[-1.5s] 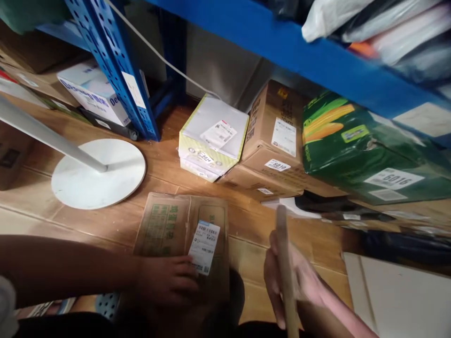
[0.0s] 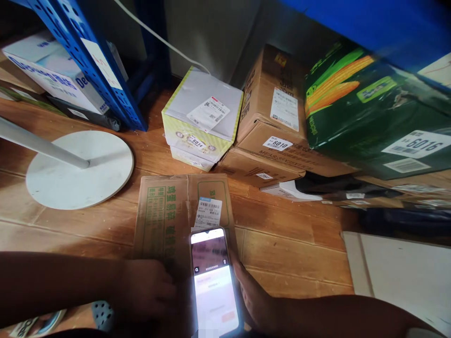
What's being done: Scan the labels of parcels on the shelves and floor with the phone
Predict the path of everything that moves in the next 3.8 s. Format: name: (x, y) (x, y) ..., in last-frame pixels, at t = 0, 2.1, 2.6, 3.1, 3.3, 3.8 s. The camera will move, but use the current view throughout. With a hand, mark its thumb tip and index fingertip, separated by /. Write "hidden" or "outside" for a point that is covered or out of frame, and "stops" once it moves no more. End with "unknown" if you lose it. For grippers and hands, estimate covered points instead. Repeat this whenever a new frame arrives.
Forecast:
smartphone: (214, 284) (217, 270) (218, 269) (226, 264) (254, 228) (243, 230)
right hand: (234, 259)/(213, 251) (240, 247)/(213, 236) (236, 255)/(215, 239) (237, 258)/(224, 233) (266, 222)/(252, 212) (256, 220)/(244, 211)

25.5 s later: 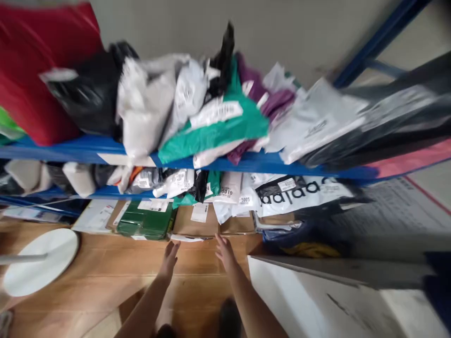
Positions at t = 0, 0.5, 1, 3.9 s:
flat brown cardboard box with white label: (195, 222) (197, 220) (229, 231) (216, 245)
left hand: (177, 240)/(176, 239) (189, 242)/(180, 232) (225, 259)/(216, 234) (209, 257)/(208, 242)
right hand: (217, 233)/(219, 237) (215, 230)/(220, 225) (255, 234)/(259, 235) (257, 243)/(263, 242)

